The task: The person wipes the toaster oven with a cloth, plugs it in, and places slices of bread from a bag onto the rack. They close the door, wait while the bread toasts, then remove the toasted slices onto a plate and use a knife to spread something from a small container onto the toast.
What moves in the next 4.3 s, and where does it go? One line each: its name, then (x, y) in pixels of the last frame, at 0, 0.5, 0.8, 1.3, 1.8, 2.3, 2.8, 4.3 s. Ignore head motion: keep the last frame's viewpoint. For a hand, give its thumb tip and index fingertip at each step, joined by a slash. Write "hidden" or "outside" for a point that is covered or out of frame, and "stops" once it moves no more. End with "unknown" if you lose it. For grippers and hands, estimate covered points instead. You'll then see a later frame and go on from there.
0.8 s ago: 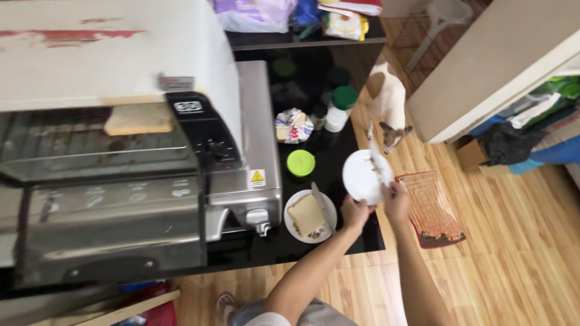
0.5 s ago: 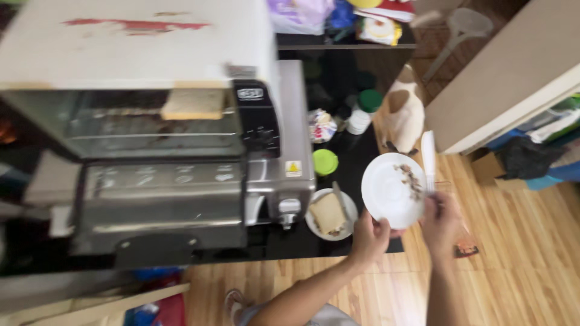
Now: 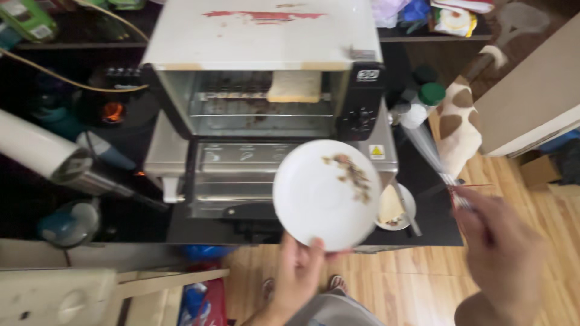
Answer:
white plate: (326, 195) (253, 181) (250, 173) (255, 166) (255, 157) (260, 158) (259, 168) (436, 182)
table knife: (435, 165) (272, 134) (261, 122) (270, 111) (258, 136) (251, 189) (263, 223) (488, 196)
slice of toast: (295, 87) (295, 87) (295, 87) (296, 79) (284, 92) (271, 138) (271, 167) (437, 184)
left hand: (320, 240)/(318, 217) (247, 214)/(254, 198) (246, 203)/(253, 188) (253, 193)/(259, 178) (254, 186)/(258, 169) (260, 188)/(266, 169) (259, 204)/(266, 184) (433, 204)/(430, 194)
right hand: (465, 212)/(466, 194) (329, 173)/(319, 149) (318, 155)/(310, 135) (308, 153)/(310, 120) (310, 184)/(304, 145) (313, 245)/(301, 200) (342, 284)/(319, 234) (492, 225)/(493, 216)

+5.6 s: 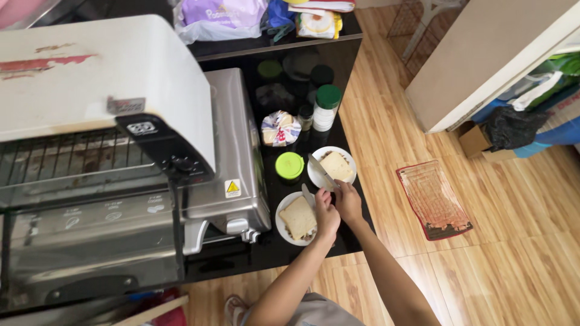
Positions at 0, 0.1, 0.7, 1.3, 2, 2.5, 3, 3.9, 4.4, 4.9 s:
table knife: (323, 172) (319, 172) (311, 197) (311, 197) (311, 197) (311, 197) (311, 197) (311, 197) (311, 197) hidden
glass toaster oven door: (91, 246) (91, 246) (91, 246) (91, 246) (128, 229) (69, 186) (60, 157) (75, 147) stops
left hand: (333, 205)/(327, 188) (328, 208)/(325, 192) (298, 244)/(297, 238) (100, 295)/(89, 285) (95, 280)/(102, 268) outside/(27, 214) outside/(15, 167) outside outside outside
right hand: (337, 189)/(336, 181) (333, 190)/(333, 182) (329, 196)/(338, 182) (242, 239)/(242, 233) (153, 268)/(156, 254) (94, 191)/(96, 200) (73, 144)/(76, 149) outside outside outside

